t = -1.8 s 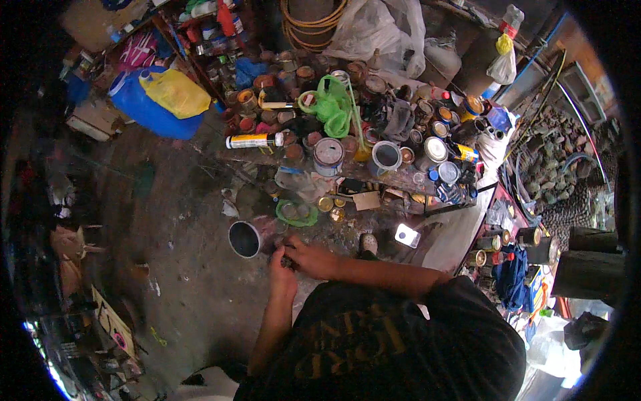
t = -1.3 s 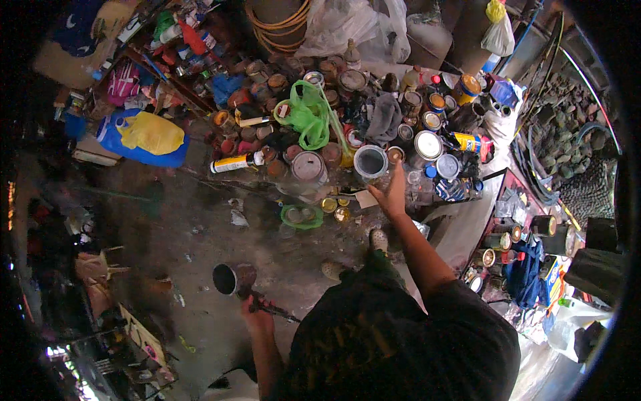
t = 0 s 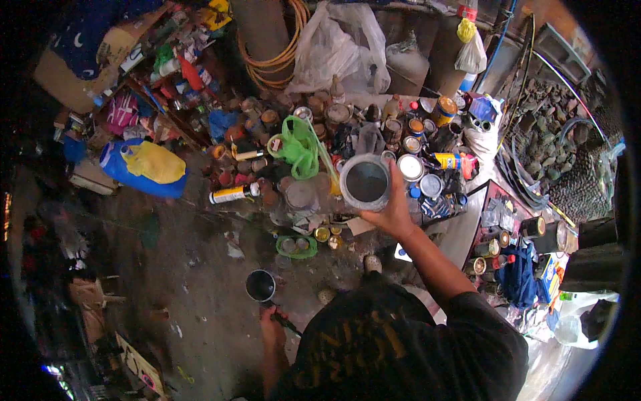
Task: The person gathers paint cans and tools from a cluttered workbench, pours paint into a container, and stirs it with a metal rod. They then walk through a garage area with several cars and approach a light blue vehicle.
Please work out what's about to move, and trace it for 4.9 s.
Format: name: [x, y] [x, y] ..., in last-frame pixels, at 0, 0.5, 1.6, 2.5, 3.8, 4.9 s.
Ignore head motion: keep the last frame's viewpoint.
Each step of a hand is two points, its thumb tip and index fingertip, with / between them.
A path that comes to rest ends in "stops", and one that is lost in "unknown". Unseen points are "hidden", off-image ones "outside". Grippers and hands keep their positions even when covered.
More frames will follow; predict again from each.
paint spray gun with metal cup: [263, 294] [276, 285] [302, 259] [317, 257] [292, 259] [318, 240]
can of gray paint: [366, 182] [348, 93] [338, 227] [287, 261] [370, 195] [284, 236]
left hand: [272, 310]/[271, 307] [281, 303]/[279, 300] [298, 288]/[285, 275] [317, 290]/[290, 268] [292, 289]/[275, 277] [305, 274]/[286, 253]
right hand: [361, 210]/[391, 161] [329, 139]/[406, 56] [360, 250]/[345, 186] [354, 272]/[255, 256] [369, 221]/[393, 170] [350, 253]/[249, 237]

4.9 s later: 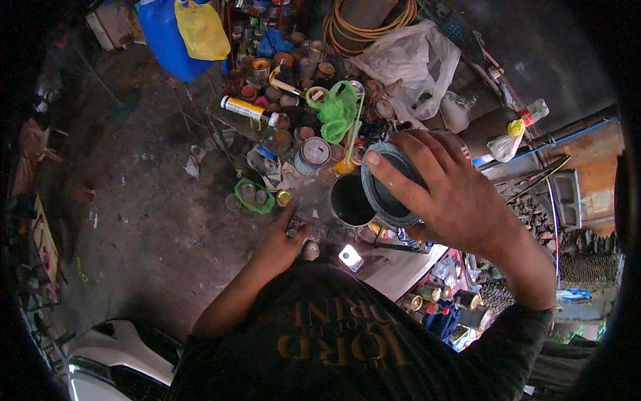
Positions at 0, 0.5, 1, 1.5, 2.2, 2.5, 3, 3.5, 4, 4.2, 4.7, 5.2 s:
paint spray gun with metal cup: [339, 202] [340, 203] [340, 201] [350, 202] [327, 198] [291, 198] [248, 206] [293, 220] [369, 233] [377, 229] [352, 219] [333, 196]
can of gray paint: [411, 180] [417, 182] [419, 179] [432, 178] [423, 183] [387, 194] [363, 176] stops
left hand: [308, 227]/[295, 196] [310, 227]/[297, 198] [311, 226]/[298, 196] [317, 225]/[305, 192] [315, 223]/[306, 210] [288, 224]/[284, 225] [251, 228]/[247, 232] [281, 235]/[279, 229] [348, 230]/[348, 240] [358, 234]/[359, 242] [343, 237]/[347, 240] [320, 216]/[325, 219]
right hand: [414, 228]/[372, 159] [411, 220]/[357, 170] [405, 205]/[361, 171] [421, 206]/[380, 162] [412, 210]/[461, 168] [378, 206]/[413, 189] [347, 184]/[382, 178] [338, 275]/[370, 274] [350, 314]/[361, 313] [393, 266]/[390, 264] [404, 220]/[402, 219] [418, 229]/[416, 231]

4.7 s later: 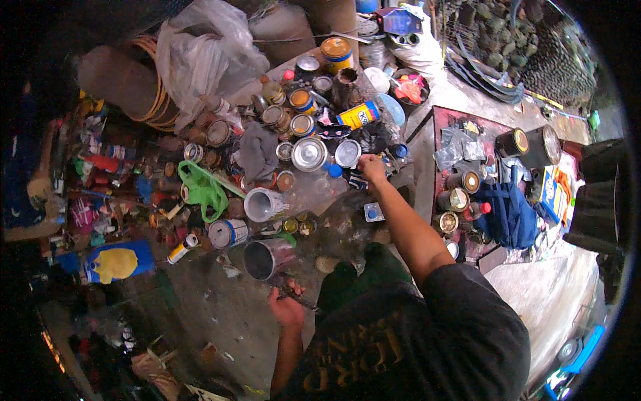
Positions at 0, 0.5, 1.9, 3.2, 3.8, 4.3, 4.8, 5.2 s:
paint spray gun with metal cup: [269, 265] [238, 267] [212, 260] [283, 217] [359, 165] [343, 139] [334, 139] [330, 140]
round paint can lid: [348, 153] [352, 170] [254, 199] [265, 202] stops
left hand: [272, 289]/[283, 282] [246, 291]/[255, 284] [224, 281]/[229, 276] [284, 245]/[289, 231] [369, 186]/[366, 183] [353, 155]/[351, 157] [347, 148]/[344, 152] [332, 153]/[337, 156]
right hand: [360, 157]/[358, 159] [365, 168]/[367, 170] [270, 218]/[267, 209] [367, 253]/[367, 244] [415, 283]/[412, 273] [422, 291]/[421, 289] [499, 238]/[523, 230] [499, 230]/[523, 221]

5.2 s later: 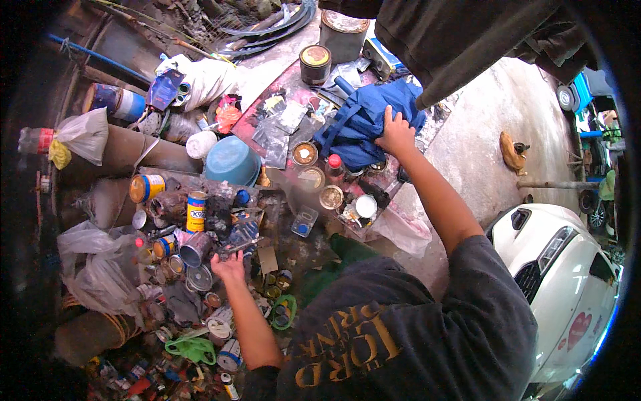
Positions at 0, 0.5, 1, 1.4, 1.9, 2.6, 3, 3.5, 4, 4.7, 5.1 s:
blue fabric bag: [369, 122] [361, 114] [359, 90] [357, 71] [370, 82] stops
left hand: [213, 253]/[221, 247] [214, 258]/[221, 249] [211, 259]/[217, 254] [211, 261]/[218, 258] [219, 267]/[223, 266] [240, 283]/[242, 281] [255, 279]/[252, 277] [274, 276]/[269, 270] [273, 269]/[270, 264] stops
right hand: [380, 141]/[390, 108] [385, 106]/[386, 94] [400, 76]/[399, 61] [387, 99]/[389, 84] [380, 143]/[395, 142] [399, 122]/[406, 118] [378, 145]/[393, 136] [384, 148]/[404, 134] [382, 144]/[399, 143] [372, 145]/[395, 143] [376, 145]/[401, 139]

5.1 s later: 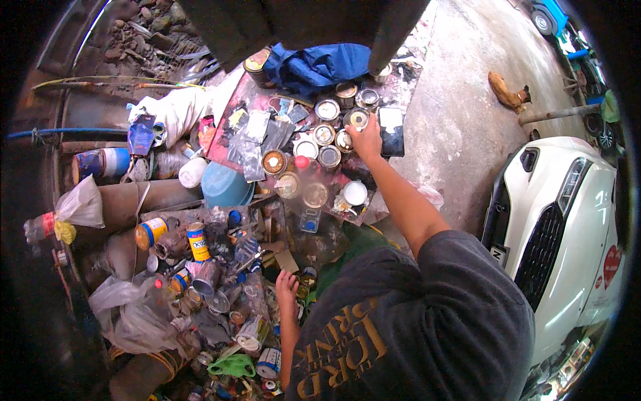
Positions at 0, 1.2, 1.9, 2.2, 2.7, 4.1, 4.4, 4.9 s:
left hand: [284, 276]/[283, 271] [291, 288]/[288, 284] [335, 285]/[337, 282] [345, 296]/[344, 293] [323, 339]/[329, 336] [242, 361]/[221, 361] [240, 355]/[219, 354] [229, 358]/[207, 357]
right hand: [348, 127]/[373, 113] [369, 87]/[370, 80] [361, 58]/[359, 51] [375, 90]/[374, 80] [392, 177]/[391, 167] [415, 270]/[415, 264] [414, 260]/[416, 256] [411, 266]/[411, 261]

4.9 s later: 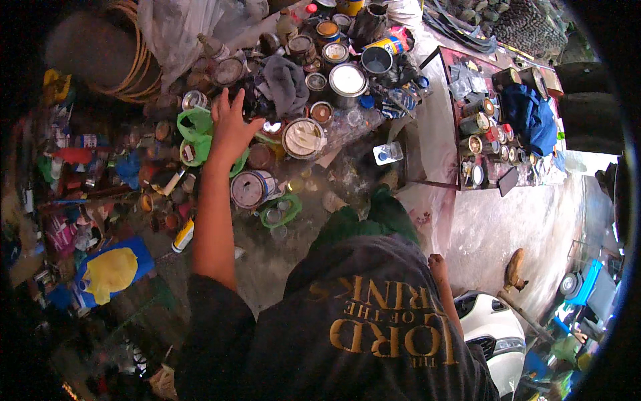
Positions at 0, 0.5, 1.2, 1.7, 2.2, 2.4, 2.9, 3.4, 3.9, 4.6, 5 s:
left hand: [259, 123]/[239, 91] [238, 121]/[214, 90] [270, 225]/[252, 203] [434, 234]/[427, 231] [486, 175]/[478, 177] [503, 153]/[503, 153] [522, 139]/[521, 138] [531, 132]/[524, 128] [529, 123]/[524, 120] [506, 159]/[511, 145] [502, 157]/[508, 146]
right hand: [429, 258]/[430, 256] [429, 256]/[429, 254] [437, 228]/[437, 224] [442, 288]/[442, 287] [438, 286]/[436, 285] [439, 281]/[438, 280] [439, 268]/[438, 267] [425, 269]/[423, 269] [426, 270]/[425, 269] [422, 265]/[421, 266] [419, 263]/[418, 263]

